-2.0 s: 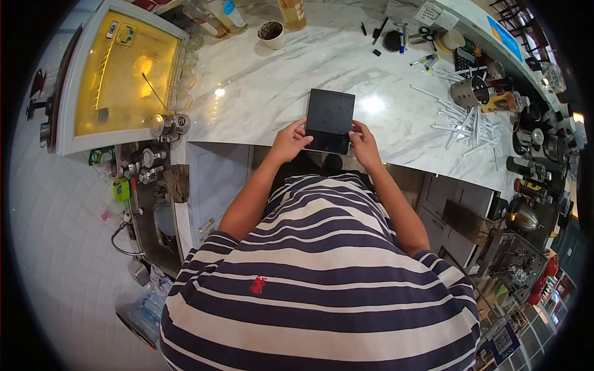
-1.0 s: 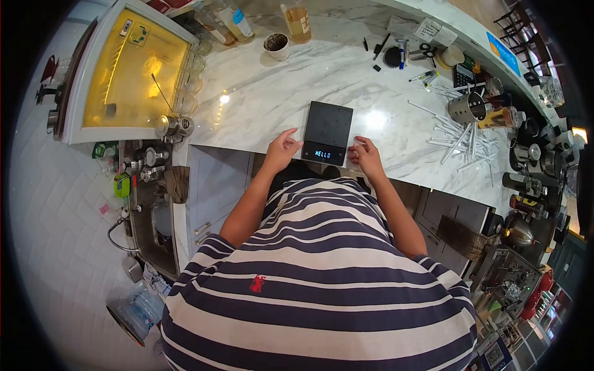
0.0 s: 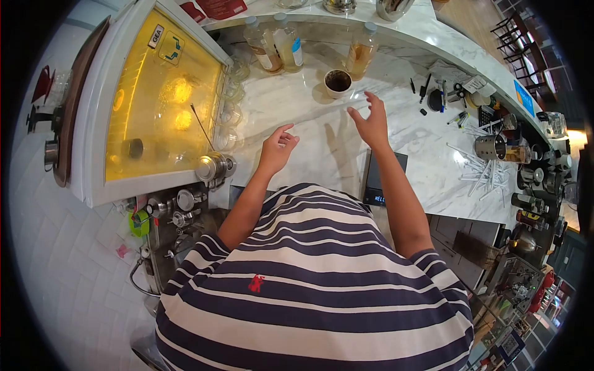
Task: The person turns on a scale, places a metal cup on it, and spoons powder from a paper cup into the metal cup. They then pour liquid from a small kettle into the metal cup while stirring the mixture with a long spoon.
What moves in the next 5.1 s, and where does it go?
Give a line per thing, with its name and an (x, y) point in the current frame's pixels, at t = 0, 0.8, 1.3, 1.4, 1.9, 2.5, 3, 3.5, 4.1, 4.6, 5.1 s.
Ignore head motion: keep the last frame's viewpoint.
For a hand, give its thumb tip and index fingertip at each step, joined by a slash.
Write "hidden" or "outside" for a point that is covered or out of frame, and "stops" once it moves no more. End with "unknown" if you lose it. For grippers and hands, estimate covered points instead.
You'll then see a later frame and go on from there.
paper cup of dark powder: (338, 83) (375, 91) stops
plastic bottle of amber liquid: (361, 52) (361, 52) (361, 52) (361, 52) (357, 60) (386, 59) (416, 73) (420, 73) (415, 78) stops
plastic bottle with blue label: (289, 45) (289, 45) (289, 45) (289, 45) (291, 46) (305, 51) (340, 58) stops
left hand: (298, 141)/(292, 127) (300, 131)/(297, 120) (283, 79)/(274, 67) (281, 55)/(268, 39) (297, 35)/(281, 11) (311, 35)/(303, 21) (347, 42)/(341, 28) (348, 52)/(335, 29) (346, 182)/(339, 166) (372, 194)/(360, 170) (312, 199)/(302, 183)
right hand: (350, 108)/(366, 91) (367, 96)/(381, 77) (357, 74)/(381, 52) (354, 57)/(380, 38) (349, 54)/(370, 35) (379, 56)/(401, 43) (414, 65)/(435, 57) (416, 73)/(448, 66) (402, 173)/(412, 167) (392, 185)/(397, 176) (396, 174)/(401, 164)

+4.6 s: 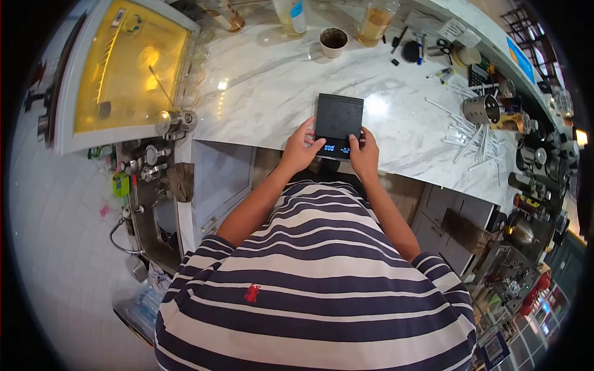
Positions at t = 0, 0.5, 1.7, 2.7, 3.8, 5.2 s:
clear glass cup: (189, 96) (189, 96) (193, 94) (282, 111) (350, 113) (344, 117)
left hand: (324, 143)/(312, 118) (256, 146)/(248, 131) (180, 156)/(176, 147) (225, 144)/(224, 133) (284, 146)/(281, 134) (260, 157)/(257, 147)
right hand: (351, 136)/(360, 128) (349, 119)/(356, 110) (191, 102)/(191, 96) (279, 130)/(285, 124) (350, 133)/(356, 127) (373, 161)/(393, 145)

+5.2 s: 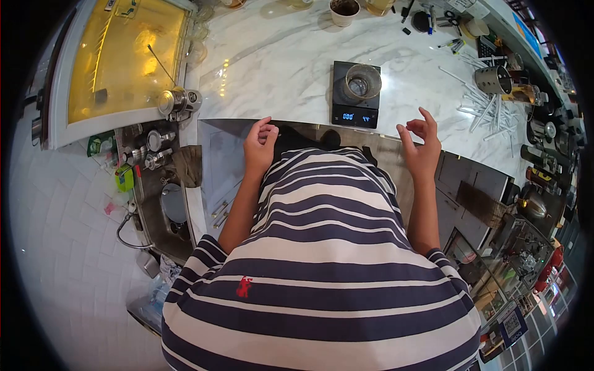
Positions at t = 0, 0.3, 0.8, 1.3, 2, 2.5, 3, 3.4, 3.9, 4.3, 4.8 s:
metal filter cup with handle: (170, 103) (170, 103) (170, 103) (170, 103) (169, 104) (172, 103) (172, 102) (165, 108) (156, 128) (156, 131) (163, 118)
small round metal lid: (165, 102) (165, 102) (165, 102) (165, 102) (166, 103) (168, 88) (232, 90) stops
long twisted bar spoon: (162, 67) (162, 67) (162, 67) (162, 67) (162, 67) (162, 67) (162, 67) (162, 67) (167, 71) (171, 76) (211, 55)
left hand: (275, 129)/(271, 119) (256, 125)/(252, 114) (197, 131)/(190, 123) (177, 121)/(172, 120) (171, 123)/(168, 121) (171, 121)/(171, 119) (170, 117)/(177, 118) (163, 126)/(170, 126) (157, 147)/(164, 146) (156, 151)/(163, 150) (162, 139)/(169, 136)
right hand: (400, 126)/(418, 109) (392, 122)/(407, 108) (281, 81)/(280, 67) (184, 87)/(184, 76) (171, 111)/(154, 101) (168, 101)/(159, 81) (230, 102)/(225, 82) (225, 97)/(223, 73) (161, 76)/(173, 69) (170, 74)/(175, 75) (232, 40)/(227, 45)

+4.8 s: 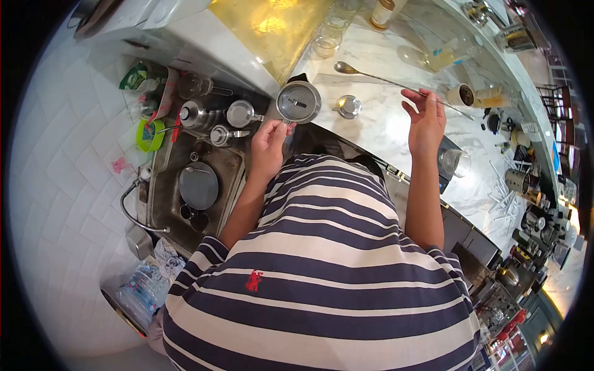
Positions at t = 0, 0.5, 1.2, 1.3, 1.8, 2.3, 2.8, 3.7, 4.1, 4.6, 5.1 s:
paper cup of dark powder: (461, 96) (461, 96) (461, 96) (461, 96) (461, 96) (461, 96) (461, 96) (461, 96) (461, 96) (481, 127) (505, 174)
metal filter cup with handle: (299, 102) (417, 133) (476, 171) (476, 171) (469, 168) stops
long twisted bar spoon: (404, 87) (492, 173) (511, 212) (512, 212) (510, 211) (511, 206) (514, 196) (517, 192) (513, 199) (527, 200) (533, 220)
left hand: (284, 124)/(291, 126) (394, 142)/(393, 144) (462, 172)/(459, 174) (461, 172)/(458, 174) (454, 170)/(451, 173) (437, 169)/(433, 155) (431, 176)/(426, 161) (449, 112)/(438, 82) (463, 113)/(453, 80) (483, 143)/(482, 111) (500, 184)/(516, 156)
right hand: (433, 94)/(421, 91) (505, 191)/(500, 183) (515, 224)/(513, 218) (516, 223)/(513, 216) (515, 221)/(512, 215) (515, 216)/(512, 209) (521, 205)/(517, 199) (521, 213)/(518, 203) (517, 221)/(514, 212) (530, 226)/(528, 213) (535, 238)/(534, 224)

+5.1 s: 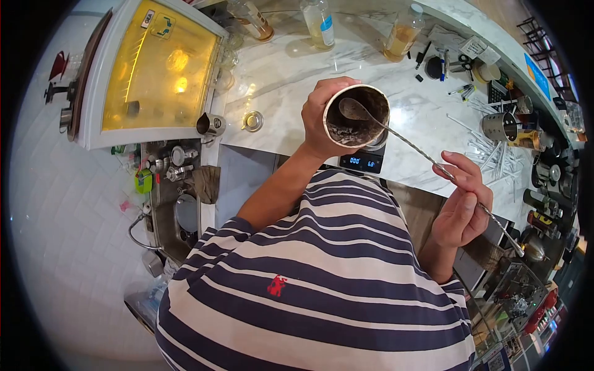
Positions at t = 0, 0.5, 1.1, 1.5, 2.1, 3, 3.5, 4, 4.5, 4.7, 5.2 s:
paper cup of dark powder: (356, 116) (393, 153) (407, 168) (410, 175) (406, 171) (406, 172) (404, 172) (385, 142) (351, 138) (317, 124) (309, 122)
long twisted bar spoon: (434, 163) (462, 195) (476, 221) (476, 231) (479, 227) (475, 233) (470, 232) (454, 177) (452, 163) (453, 160) (425, 165)
left hand: (376, 132)/(342, 83) (403, 156)/(385, 121) (412, 162)/(403, 137) (418, 164)/(408, 141) (420, 179)/(404, 135) (417, 176)/(406, 136) (414, 174)/(402, 138) (384, 154)/(382, 112) (358, 153)/(346, 117) (331, 138)/(313, 109) (322, 137)/(308, 106)
right hand: (472, 196)/(457, 171) (487, 219)/(476, 202) (492, 235)/(480, 218) (486, 241)/(480, 229) (499, 251)/(491, 233) (484, 241)/(477, 231) (481, 241)/(473, 231) (478, 184)/(464, 176) (482, 174)/(470, 168) (477, 170)/(465, 164) (433, 171)/(422, 162)

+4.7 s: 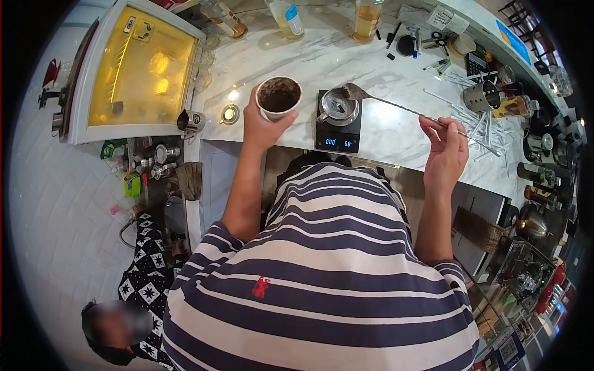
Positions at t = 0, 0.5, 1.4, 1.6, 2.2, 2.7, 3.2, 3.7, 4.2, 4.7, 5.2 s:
paper cup of dark powder: (278, 98) (275, 99) (277, 98) (277, 97) (276, 87) (283, 81) (283, 87) (285, 93) (260, 90) (239, 93) (237, 98)
long twisted bar spoon: (424, 117) (392, 123) (370, 133) (371, 132) (367, 141) (371, 146) (365, 149) (386, 132) (318, 123) (280, 113) (266, 130)
left hand: (295, 112)/(276, 86) (287, 114)/(272, 86) (286, 115)/(275, 84) (287, 114)/(275, 83) (285, 104)/(275, 73) (291, 99)/(284, 67) (291, 105)/(284, 75) (293, 115)/(285, 77) (284, 106)/(246, 62) (268, 101)/(221, 66) (265, 100)/(218, 70)
right hand: (454, 124)/(439, 120) (401, 127)/(388, 120) (377, 142)/(368, 132) (378, 140)/(368, 130) (375, 153)/(364, 139) (376, 159)/(367, 143) (371, 164)/(363, 148) (427, 172)/(408, 148) (358, 153)/(339, 129) (304, 128)/(296, 115) (275, 145)/(272, 133)

